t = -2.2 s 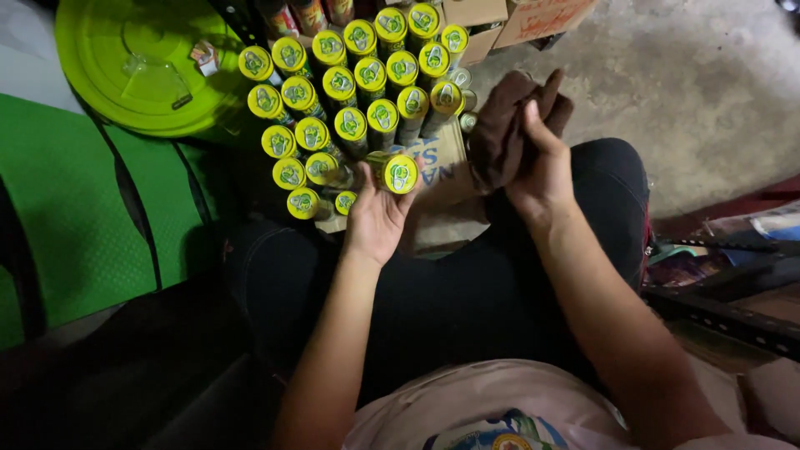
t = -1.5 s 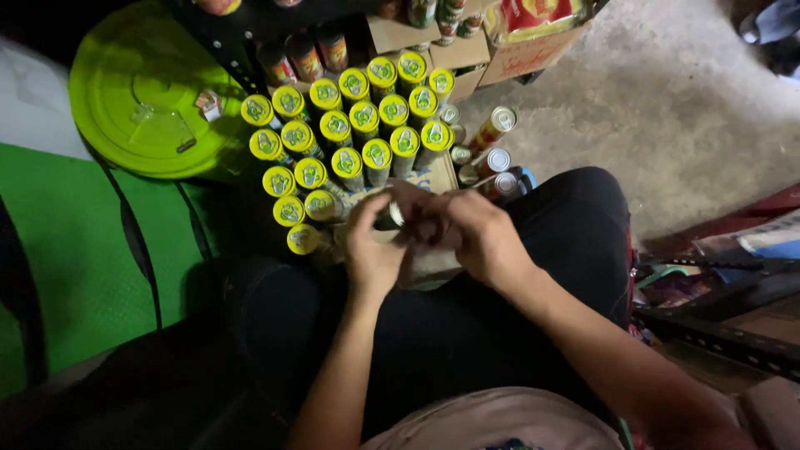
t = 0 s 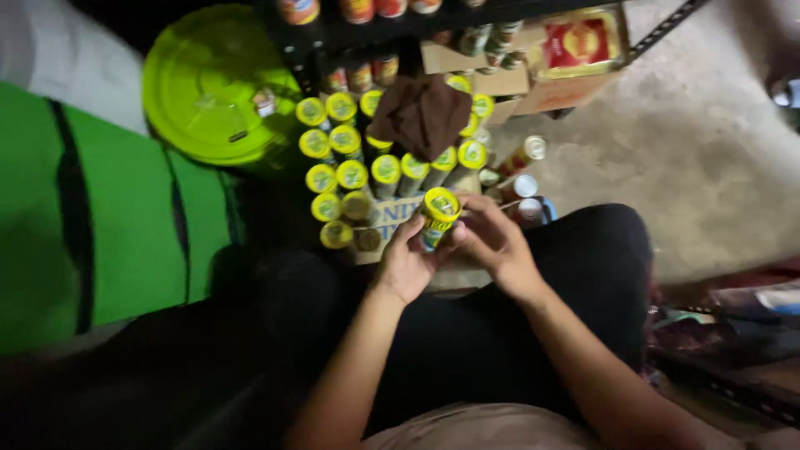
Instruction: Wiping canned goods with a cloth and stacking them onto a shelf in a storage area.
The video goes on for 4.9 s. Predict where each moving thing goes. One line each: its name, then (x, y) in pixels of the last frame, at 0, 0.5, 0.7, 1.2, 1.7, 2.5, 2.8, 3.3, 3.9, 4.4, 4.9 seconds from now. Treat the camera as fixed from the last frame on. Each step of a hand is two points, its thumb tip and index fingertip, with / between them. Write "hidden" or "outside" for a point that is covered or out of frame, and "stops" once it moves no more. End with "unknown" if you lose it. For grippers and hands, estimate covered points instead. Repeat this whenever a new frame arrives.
brown cloth: (421, 115) (421, 115) (421, 115) (421, 115) (421, 115) (421, 115) (421, 115) (421, 115) (421, 115) (421, 115) (366, 97)
green sardine can with yellow lid: (438, 217) (439, 101) outside outside outside outside hidden hidden hidden hidden hidden
green sardine can with yellow lid: (368, 241) (368, 241) (368, 241) (368, 241) (368, 241) (368, 241) (368, 241) (372, 229) (377, 217) (384, 185) (386, 197)
left hand: (417, 217)/(432, 205) (411, 121)/(415, 75) outside outside outside outside (350, 73)/(359, 16) (321, 188)/(323, 178) (337, 180)/(339, 167) (399, 196)/(384, 159) (406, 205)/(387, 166)
right hand: (458, 235)/(456, 199) (430, 154)/(452, 86) outside outside outside outside (431, 141)/(430, 118) (368, 237)/(366, 213) (370, 230)/(385, 212) (397, 180)/(404, 196) (395, 101)/(381, 84)

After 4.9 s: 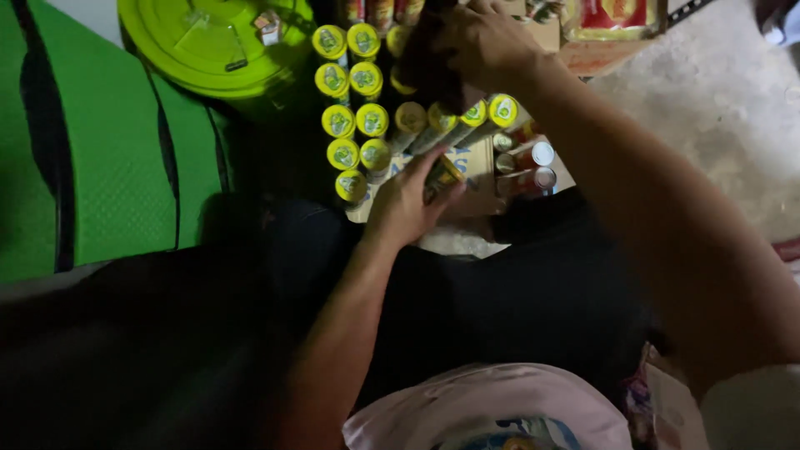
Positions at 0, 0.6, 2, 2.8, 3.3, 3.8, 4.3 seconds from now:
brown cloth: (434, 60) (429, 68) (512, 151) (484, 169) (487, 180) (461, 179) (459, 169)
green sardine can with yellow lid: (441, 177) (447, 179) (462, 168) (471, 191) (467, 186) (455, 152) (448, 132)
left hand: (463, 188)/(442, 142) (467, 192)/(450, 149) (442, 140)/(466, 142) (451, 168)/(479, 167) (436, 154)/(466, 152) (432, 150)/(455, 137) (420, 129)/(454, 120)
right hand: (450, 65)/(436, 44) (449, 91)/(403, 37) (551, 138)/(511, 131) (517, 146)/(465, 155) (497, 187)/(502, 146) (473, 209)/(464, 160) (469, 189)/(450, 142)

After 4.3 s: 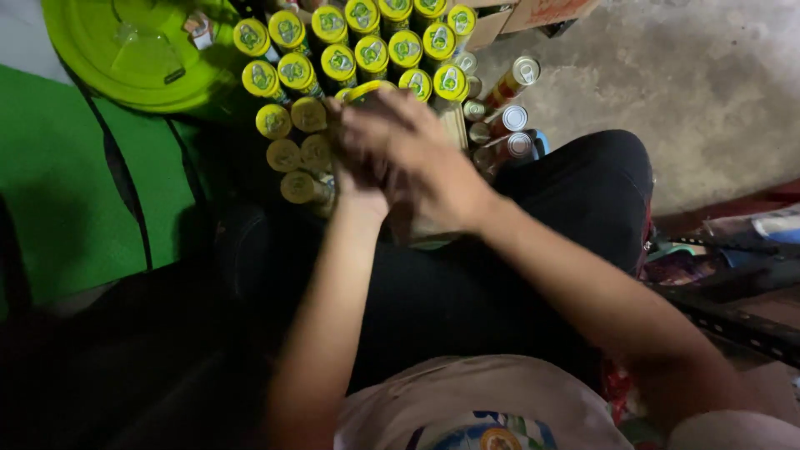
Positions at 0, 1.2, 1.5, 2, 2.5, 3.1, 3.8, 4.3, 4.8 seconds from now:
brown cloth: (381, 150) (417, 162) (416, 149) (413, 190) (412, 179) (421, 148) (448, 167) (451, 152) (489, 143)
green sardine can with yellow lid: (368, 110) (396, 119) (401, 121) (401, 138) (403, 133) (406, 138) (410, 143) (401, 148) (394, 147)
left hand: (350, 111)/(388, 94) (372, 131)/(421, 118) (387, 130)/(417, 116) (378, 130)/(395, 115) (378, 123)/(435, 128) (388, 129)/(427, 119) (376, 132)/(415, 121) (373, 140)/(413, 130) (424, 158)/(392, 125)
right hand: (398, 169)/(357, 124) (437, 192)/(405, 143) (435, 180)/(411, 130) (442, 210)/(403, 161) (448, 195)/(410, 152) (435, 184)/(417, 125) (439, 178)/(457, 143) (438, 179)/(449, 151) (460, 147)/(469, 130)

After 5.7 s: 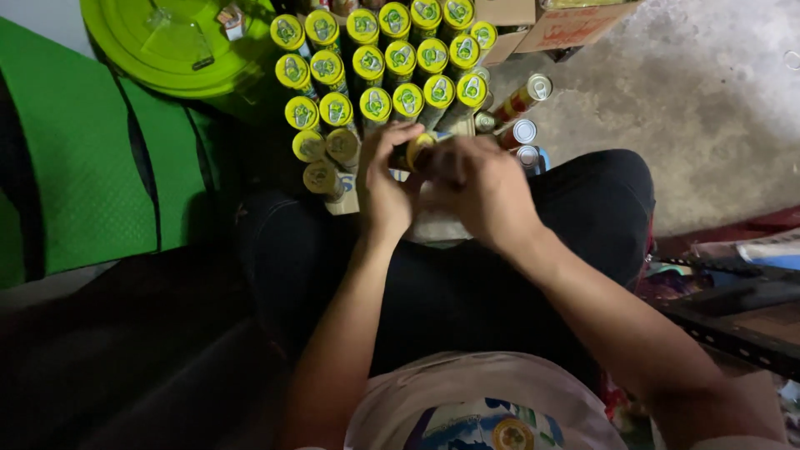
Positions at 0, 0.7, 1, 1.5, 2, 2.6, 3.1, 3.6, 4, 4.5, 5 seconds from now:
brown cloth: (446, 169) (464, 112) (449, 36) (420, 53) stops
green sardine can with yellow lid: (419, 153) (408, 143) (380, 136) (392, 123) (413, 132) (419, 138) outside hidden hidden hidden hidden
left hand: (428, 168)/(417, 133) (428, 158)/(398, 118) (413, 144)/(369, 115) (417, 152)/(388, 119) (394, 149)/(393, 117) (406, 148)/(404, 118) outside outside outside outside outside
right hand: (436, 186)/(447, 161) (471, 73)/(483, 84) (499, 2)/outside (441, 134)/(438, 120) (455, 130)/(443, 121) (433, 165)/(432, 132) outside unknown

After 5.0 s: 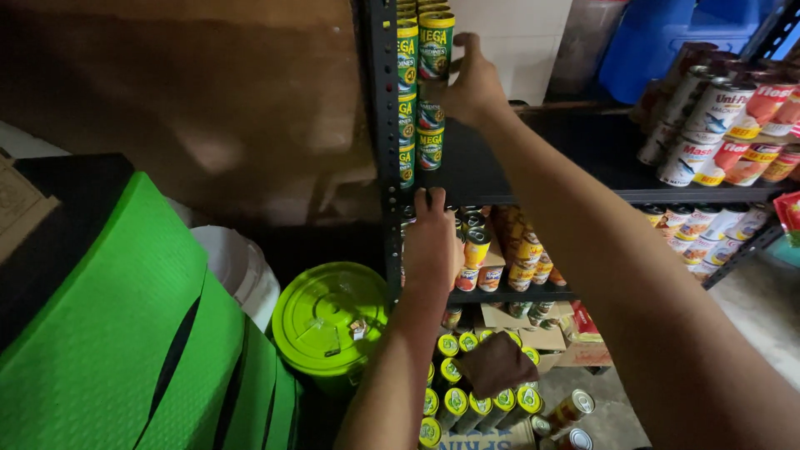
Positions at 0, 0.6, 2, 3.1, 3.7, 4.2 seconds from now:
brown cloth: (496, 364) (496, 364) (496, 364) (493, 353) (512, 422) (484, 442)
green sardine can with yellow lid: (429, 434) hidden (430, 430) (480, 434) (491, 443) hidden
left hand: (453, 241)/(443, 220) (451, 244)/(444, 217) outside/(424, 412) (490, 427)/(480, 416) (469, 419)/(484, 413) (464, 431)/(478, 414)
right hand: (428, 90)/(455, 41) (423, 114)/(453, 68) (432, 444)/(435, 410) (501, 352)/(520, 332) (505, 437)/(511, 393) outside/(474, 406)

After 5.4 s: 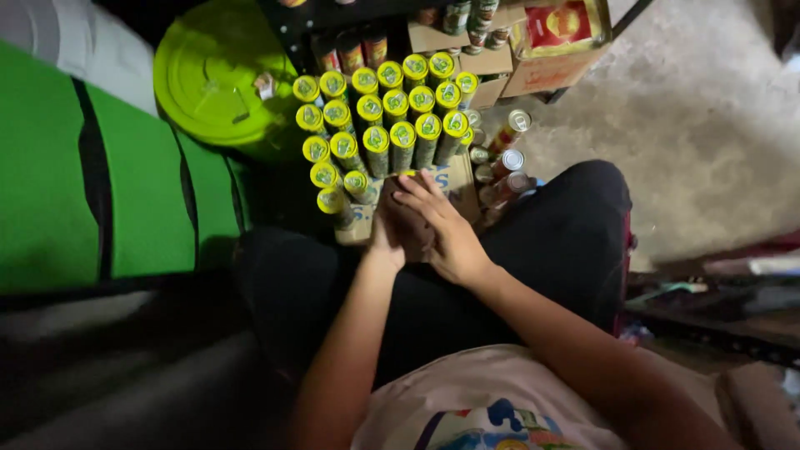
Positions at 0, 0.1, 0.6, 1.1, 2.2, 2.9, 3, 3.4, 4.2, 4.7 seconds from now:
brown cloth: (408, 222) (412, 216) (415, 235) (402, 221) (382, 187) (389, 172) (409, 150) (394, 190) (399, 163) (402, 177)
green sardine can with yellow lid: (405, 183) (407, 184) (418, 191) (398, 172) (382, 149) (387, 153) (394, 174) (391, 156) hidden hidden
left hand: (384, 189)/(410, 177) (386, 191)/(413, 180) (393, 191)/(421, 187) (374, 165)/(406, 168) (360, 155)/(392, 149) (365, 161)/(391, 148) (375, 164)/(397, 148) (365, 161)/(403, 151) (387, 173)/(411, 157) (392, 182)/(412, 165)
right hand: (423, 237)/(397, 197) (432, 231)/(405, 190) (425, 256)/(396, 221) (411, 243)/(387, 207) (401, 208)/(374, 172) (412, 182)/(388, 154) (425, 160)/(402, 125) (407, 203)/(388, 171) (422, 173)/(398, 141) (426, 192)/(399, 161)

